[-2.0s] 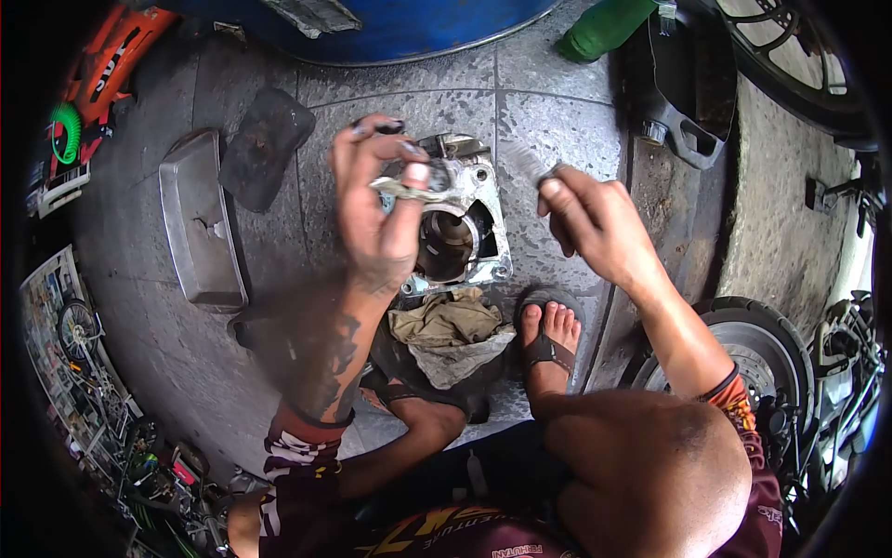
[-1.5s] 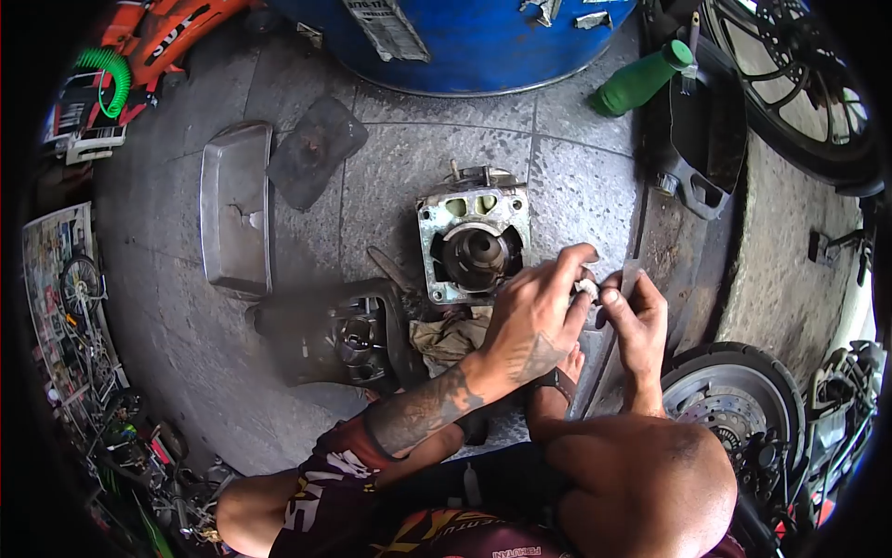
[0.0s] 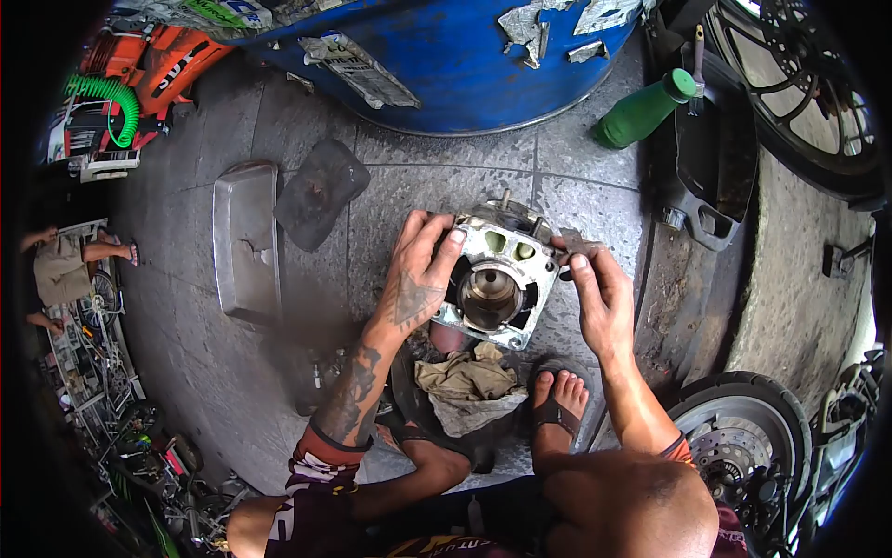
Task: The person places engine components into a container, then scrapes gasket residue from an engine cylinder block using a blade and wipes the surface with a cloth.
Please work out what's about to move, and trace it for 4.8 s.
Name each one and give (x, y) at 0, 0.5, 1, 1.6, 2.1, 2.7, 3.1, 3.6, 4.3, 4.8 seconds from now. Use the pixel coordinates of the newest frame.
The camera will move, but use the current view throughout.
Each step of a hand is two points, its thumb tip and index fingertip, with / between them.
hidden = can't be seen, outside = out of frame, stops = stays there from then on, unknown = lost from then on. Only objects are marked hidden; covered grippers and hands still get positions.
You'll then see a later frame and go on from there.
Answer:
aluminium engine cylinder block: (495, 282) (505, 286) (520, 296) (515, 299) (506, 302) (507, 306) (511, 306) (504, 309) (505, 312) (509, 318)
flat metal scraper blade: (576, 251) (595, 301) (598, 283) (562, 275) (555, 271) (547, 281) (547, 279) (551, 278) (533, 289) (535, 287)
left hand: (459, 234)/(450, 221) (533, 281)/(495, 235) (534, 279)/(516, 250) (521, 281)/(497, 243) (468, 256)/(489, 249) (484, 259)/(499, 250) (483, 259)/(502, 251) (486, 260)/(495, 249) (485, 275)/(484, 264) (482, 280)/(484, 266)
right hand: (576, 255)/(566, 257) (598, 313)/(581, 312) (613, 294)/(598, 287) (585, 289)/(591, 292) (572, 283)/(587, 290) (558, 286)/(571, 287) (553, 286)/(564, 293) (561, 285)/(569, 302) (539, 296)/(548, 330) (533, 294)/(548, 326)

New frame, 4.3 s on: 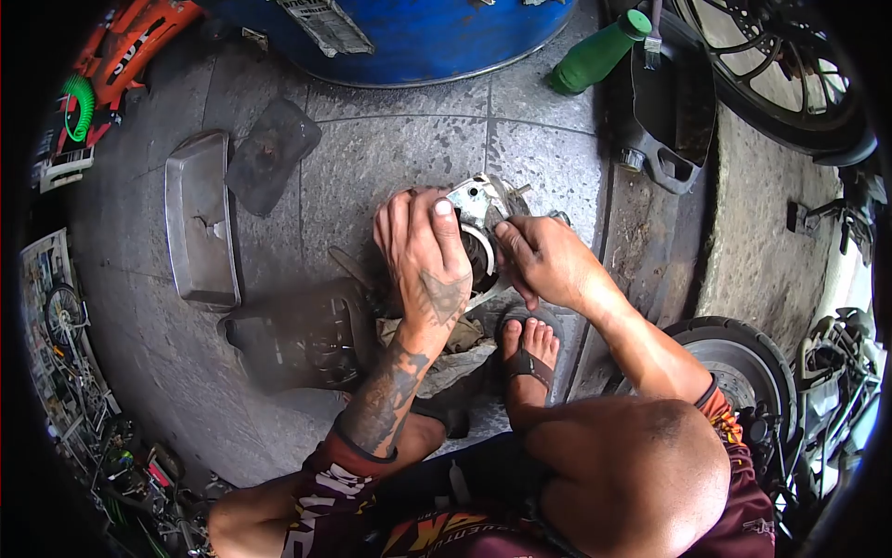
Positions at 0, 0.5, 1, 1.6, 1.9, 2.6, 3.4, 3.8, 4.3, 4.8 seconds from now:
flat metal scraper blade: (495, 220) (496, 219) (523, 212) (527, 213) (523, 214) (517, 216) (502, 208) (508, 213) (506, 212) (502, 209)
left hand: (444, 202)/(442, 197) (441, 207)/(442, 199) (474, 210)/(447, 188) (479, 212)/(468, 202) (469, 201)/(459, 192) (475, 214)/(465, 208) (475, 215)/(465, 209) (477, 220)/(464, 207) (477, 216)/(467, 190) (477, 217)/(473, 203)
right hand: (501, 226)/(513, 264) (495, 225)/(513, 261) (539, 227)/(552, 258) (553, 219)/(564, 204) (538, 228)/(552, 207) (532, 231)/(529, 252) (512, 229)/(505, 257) (520, 230)/(528, 244) (514, 234)/(522, 249) (511, 228)/(522, 241)

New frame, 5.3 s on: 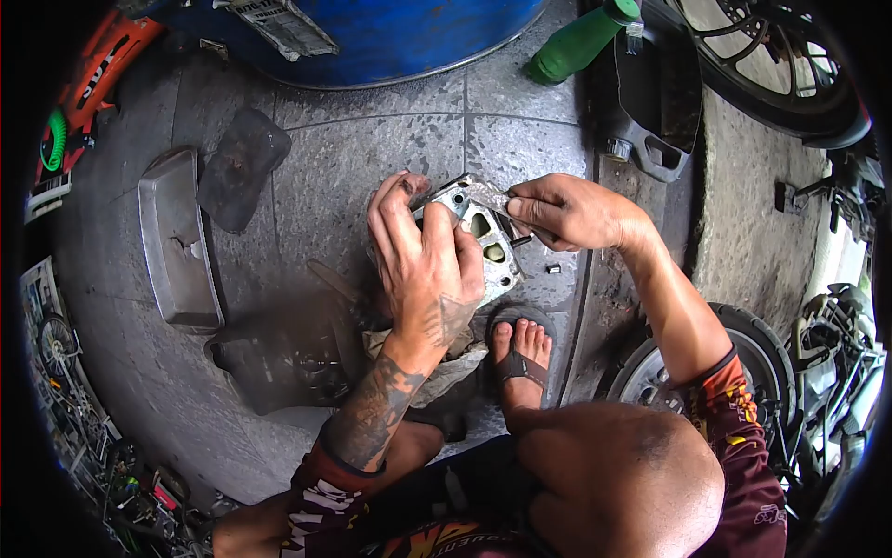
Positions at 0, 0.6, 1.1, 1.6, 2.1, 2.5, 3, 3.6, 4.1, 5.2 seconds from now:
aluminium engine cylinder block: (457, 246) (464, 247) (442, 252) (444, 241) (447, 232) (446, 230) (446, 232) (445, 234) (445, 233) (458, 225)
flat metal scraper blade: (491, 199) (481, 186) (477, 187) (506, 194) (516, 208) (519, 213) (524, 227) (516, 218) (514, 215) (531, 240)
left hand: (457, 228)/(446, 221) (461, 227)/(447, 218) (391, 238)/(368, 225) (392, 188)/(392, 173) (422, 171)/(419, 152) (438, 163)/(438, 153) (444, 166)/(440, 144) (446, 165)/(443, 146) (448, 165)/(445, 150) (484, 146)/(466, 156)
right hand: (511, 210)/(527, 232) (506, 189)/(519, 186) (497, 196)/(516, 190) (523, 199)/(544, 203) (529, 214)/(551, 220) (533, 218)/(549, 226) (531, 236)/(543, 248) (524, 225)/(539, 234) (527, 214)/(542, 230) (544, 248)/(563, 250)

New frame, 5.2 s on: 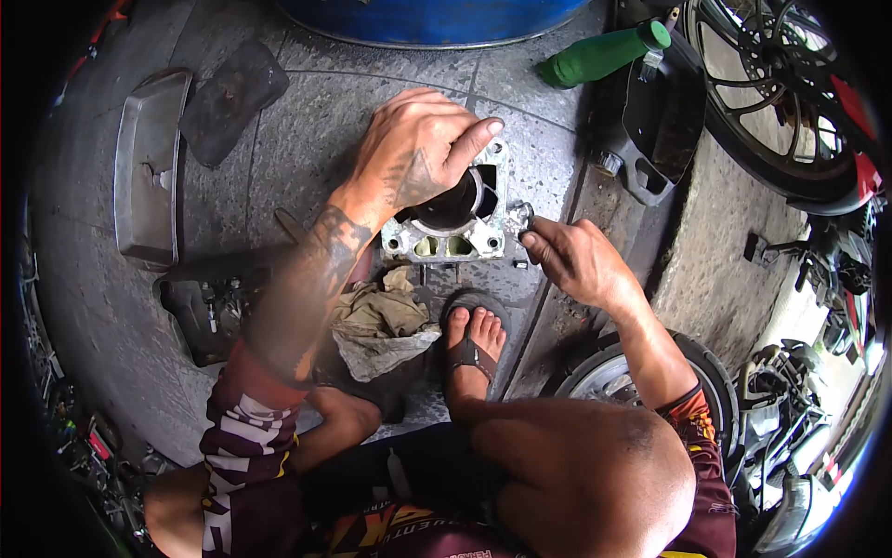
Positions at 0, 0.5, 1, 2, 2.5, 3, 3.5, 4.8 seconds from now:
aluminium engine cylinder block: (446, 195) (463, 219) (465, 226) (464, 222) (464, 221) (464, 221) (462, 220) (477, 219)
flat metal scraper blade: (513, 227) (486, 265) (472, 276) (480, 292) (465, 283) (494, 300) (489, 306) (482, 282)
left hand: (493, 123)/(470, 130) (506, 175)/(491, 125) (384, 192)/(397, 179) (384, 180)/(389, 171) (378, 186)/(385, 173) (380, 184)/(388, 172) (392, 188)/(390, 175) (470, 286)/(532, 200)
right hand: (526, 237)/(541, 244) (496, 274)/(505, 281) (475, 295)/(480, 311) (485, 299)/(501, 313) (465, 293)/(471, 312) (513, 305)/(505, 335) (504, 325)/(504, 328) (494, 293)/(484, 314)

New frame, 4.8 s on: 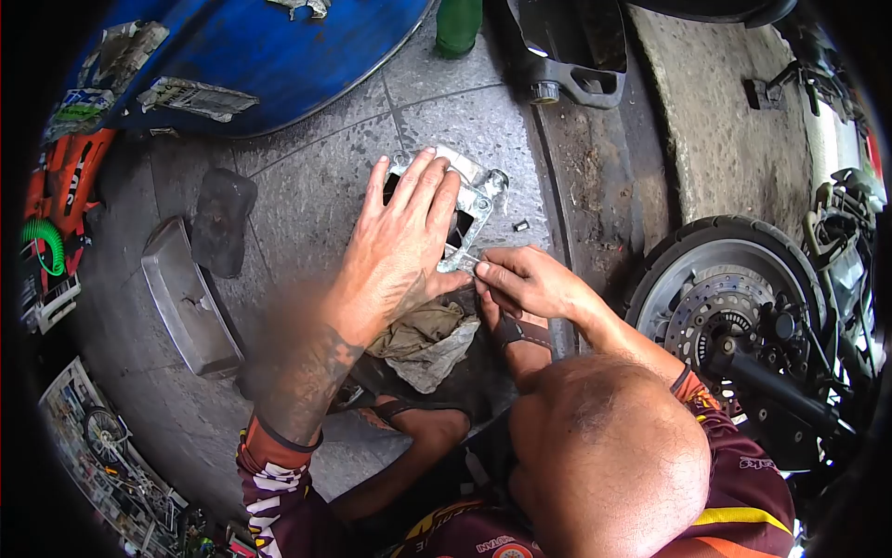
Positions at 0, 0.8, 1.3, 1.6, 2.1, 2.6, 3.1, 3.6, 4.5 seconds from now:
aluminium engine cylinder block: (432, 212) (444, 204) (448, 206) (449, 206) (447, 206) (442, 208) (440, 210) stops
flat metal scraper blade: (467, 262) (477, 254) (483, 256) (484, 251) (484, 247) (483, 236) (482, 231) (482, 227) (494, 223)
left hand: (454, 271)/(455, 172) (478, 262)/(465, 172) (474, 260)/(470, 170) (473, 257)/(472, 174) (481, 257)/(468, 173) (475, 243)/(462, 170) (478, 241)/(459, 169) (478, 245)/(458, 170) (500, 232)/(473, 177)
right hand: (479, 267)/(486, 289) (493, 251)/(503, 280) (505, 255)/(513, 270) (504, 253)/(509, 270) (505, 243)/(512, 260) (502, 240)/(508, 263) (499, 234)/(500, 260) (502, 225)/(513, 242) (514, 221)/(519, 244)

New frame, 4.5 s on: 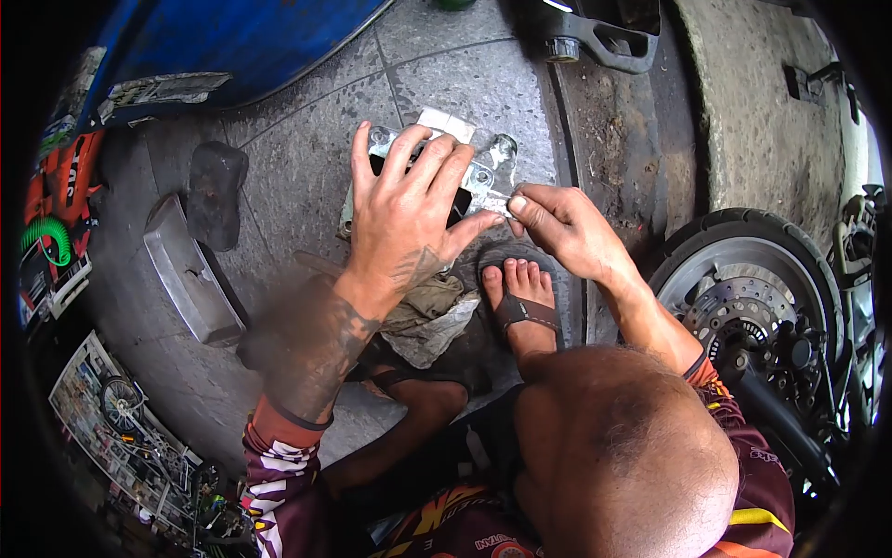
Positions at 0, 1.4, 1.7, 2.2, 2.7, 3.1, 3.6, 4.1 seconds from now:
flat metal scraper blade: (492, 202) (480, 230) (482, 225) (480, 226) (470, 215) (480, 227) stops
left hand: (497, 215)/(466, 150) (482, 248)/(379, 139) (488, 250)/(395, 137) (482, 240)/(404, 139) (474, 230)/(404, 141) (478, 240)/(401, 139) stops
right hand: (515, 202)/(521, 226) (503, 229)/(520, 248) (502, 222)/(522, 233) (499, 222)/(517, 234) (487, 211)/(515, 228) (496, 222)/(520, 242) (490, 227)/(519, 248) (486, 223)/(511, 241)

